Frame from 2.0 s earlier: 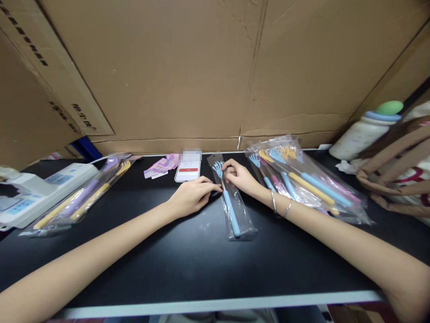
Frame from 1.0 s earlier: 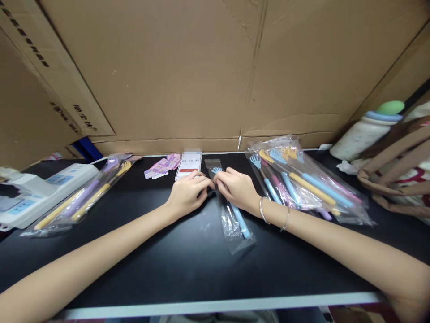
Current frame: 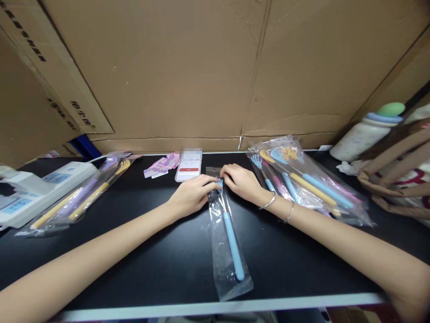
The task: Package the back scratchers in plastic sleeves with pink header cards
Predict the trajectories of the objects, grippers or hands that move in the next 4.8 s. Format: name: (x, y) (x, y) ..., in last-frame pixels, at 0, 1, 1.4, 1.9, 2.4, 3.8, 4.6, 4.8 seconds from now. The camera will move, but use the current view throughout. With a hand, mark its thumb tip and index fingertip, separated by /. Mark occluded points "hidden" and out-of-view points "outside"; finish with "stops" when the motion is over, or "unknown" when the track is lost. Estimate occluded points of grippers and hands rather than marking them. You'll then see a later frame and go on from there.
pink header card with white back: (173, 159) (173, 159) (173, 159) (173, 159) (173, 159) (169, 153) (236, 170) (238, 174)
left hand: (203, 191)/(220, 189) (207, 193)/(224, 190) (206, 193)/(224, 191) (208, 192)/(223, 190) (206, 192)/(223, 189) (204, 190)/(218, 191) (197, 176)/(208, 177) (153, 145)/(159, 141)
right hand: (225, 174)/(222, 176) (221, 176)/(215, 170) unknown

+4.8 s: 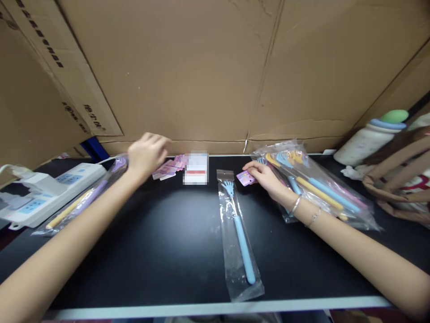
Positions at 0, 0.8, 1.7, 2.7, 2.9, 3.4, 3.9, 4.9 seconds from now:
blue back scratcher in clear sleeve: (238, 226) (238, 226) (238, 226) (238, 226) (238, 227) (239, 231) (244, 234) (242, 222)
pink header card with white back: (246, 178) (245, 179) (246, 181) (245, 181) (244, 182) (246, 177) (238, 175) (238, 155)
pink header card: hidden (126, 153) (134, 150) stops
left hand: (165, 149)/(169, 145) (134, 152)/(125, 147) (138, 154)/(132, 154) (226, 178)/(226, 173) (223, 175)/(226, 170) (223, 166)/(224, 167) (231, 169)/(236, 165) (231, 165)/(229, 163)
right hand: (248, 171)/(244, 171) (248, 174)/(246, 172) (248, 175)/(245, 173) (247, 175)/(243, 174) (246, 175)/(243, 173) (247, 173)/(243, 170) (242, 173)/(237, 170) (234, 156)/(236, 158)

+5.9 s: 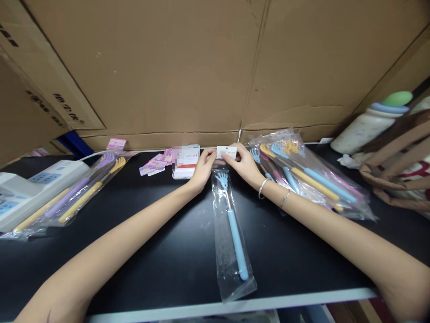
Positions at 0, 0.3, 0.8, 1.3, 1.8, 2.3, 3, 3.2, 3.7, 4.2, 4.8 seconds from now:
blue back scratcher in clear sleeve: (231, 219) (232, 223) (233, 223) (232, 223) (233, 224) (231, 224) (232, 229) (232, 230) (232, 227) stops
pink header card with white back: (226, 153) (225, 153) (222, 159) (223, 161) (222, 162) (222, 164) stops
left hand: (216, 152)/(218, 153) (220, 153)/(220, 155) (219, 157)/(219, 152) (218, 156)/(219, 151) (220, 158)/(220, 150) (217, 157)/(218, 151) (216, 163)/(217, 152) (217, 162)/(218, 152) (217, 160)/(218, 152) (219, 161)/(218, 151) (210, 151)/(218, 151)

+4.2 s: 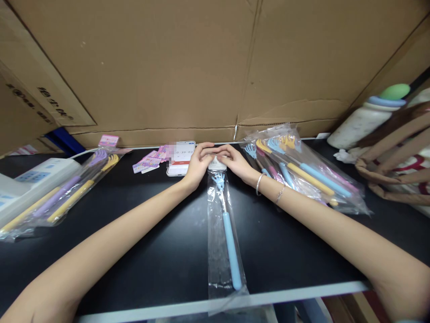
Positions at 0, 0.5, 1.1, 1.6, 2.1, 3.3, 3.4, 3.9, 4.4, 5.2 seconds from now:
left hand: (214, 157)/(212, 146) (204, 146)/(213, 147) (212, 155)/(212, 148) stops

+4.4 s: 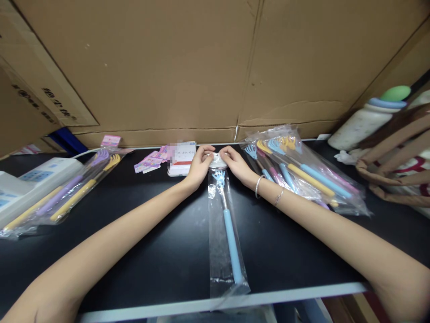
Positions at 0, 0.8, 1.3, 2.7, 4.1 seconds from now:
blue back scratcher in clear sleeve: (226, 219) (226, 219) (226, 220) (230, 224) (221, 227)

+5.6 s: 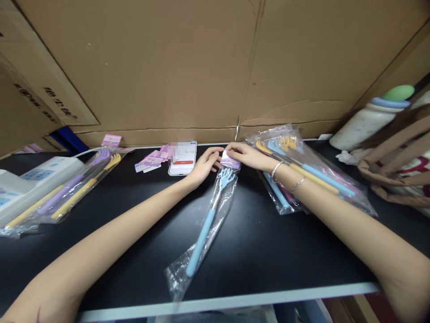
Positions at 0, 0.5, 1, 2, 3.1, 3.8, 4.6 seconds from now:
blue back scratcher in clear sleeve: (209, 218) (207, 215) (213, 217) (216, 216) (217, 213) (226, 212) (225, 214)
pink header card with white back: (230, 161) (226, 156) (228, 160) (225, 157) stops
right hand: (226, 154)/(225, 156) (225, 152)/(225, 152) (225, 155)/(225, 154) (225, 153)/(226, 154) (221, 165)/(217, 164) stops

